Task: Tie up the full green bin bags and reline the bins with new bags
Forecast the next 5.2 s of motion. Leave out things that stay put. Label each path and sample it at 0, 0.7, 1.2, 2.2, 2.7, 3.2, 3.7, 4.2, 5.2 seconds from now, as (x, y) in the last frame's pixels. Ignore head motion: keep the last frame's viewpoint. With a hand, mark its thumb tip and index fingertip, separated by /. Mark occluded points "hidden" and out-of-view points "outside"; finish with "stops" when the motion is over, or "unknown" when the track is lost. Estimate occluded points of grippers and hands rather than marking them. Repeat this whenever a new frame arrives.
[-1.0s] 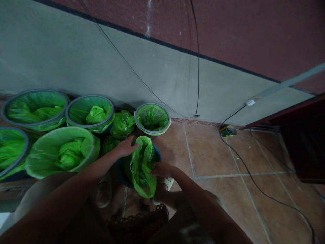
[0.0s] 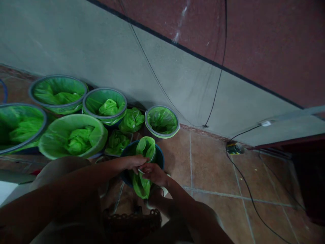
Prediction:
green drawstring bin bag: (143, 169) (144, 170) (144, 169) (144, 169) (145, 167) (144, 162) (144, 163) (142, 166) (143, 163)
right hand: (142, 179)/(139, 172) (151, 160)/(151, 165) (152, 160)/(153, 162) (151, 160)/(150, 158) (160, 160)/(157, 162) (165, 152)/(162, 153) (170, 137)/(169, 139) (160, 140)/(159, 138) (156, 150)/(158, 150)

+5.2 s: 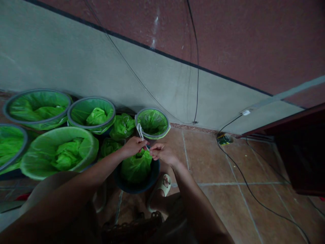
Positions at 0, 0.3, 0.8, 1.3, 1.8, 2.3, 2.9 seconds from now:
left hand: (148, 143)/(149, 147) (148, 151)/(150, 152) (149, 149)/(145, 151) unknown

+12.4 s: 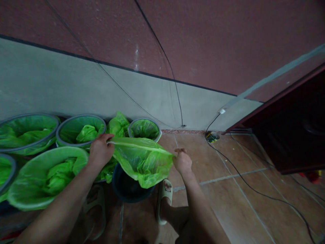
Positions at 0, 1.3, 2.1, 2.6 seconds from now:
green drawstring bin bag: (143, 160) (149, 144) (150, 143) (152, 145)
left hand: (111, 144)/(115, 137) (139, 147)/(142, 138) (138, 144)/(142, 140) (139, 147)/(144, 142)
right hand: (175, 158)/(172, 152) (153, 153)/(153, 144) (155, 153)/(154, 143) (163, 147)/(157, 142)

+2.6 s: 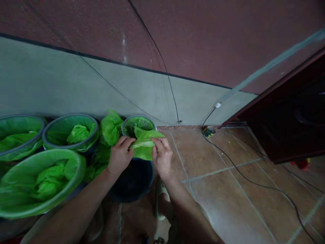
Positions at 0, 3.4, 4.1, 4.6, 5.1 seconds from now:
green drawstring bin bag: (145, 144) outside (65, 223) (66, 217) outside
left hand: (131, 147)/(136, 141) outside outside outside outside
right hand: (156, 145)/(149, 140) (133, 172)/(131, 170) (163, 166)/(162, 146) (167, 165)/(162, 163) (171, 153)/(167, 153)

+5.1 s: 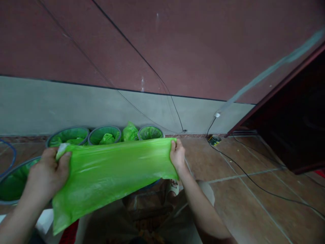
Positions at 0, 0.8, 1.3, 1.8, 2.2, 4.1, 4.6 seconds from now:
green drawstring bin bag: (114, 174) (110, 193) (106, 192) (139, 165) (149, 170) (151, 171) (149, 163)
left hand: (72, 156)/(66, 156) (86, 179)/(88, 181) (79, 194)/(81, 190) (124, 161)/(128, 160) (150, 168)/(148, 169) (139, 167)/(135, 171) (138, 160)/(136, 169)
right hand: (173, 142)/(171, 144) (144, 172)/(142, 176) (139, 180)/(139, 179) unknown

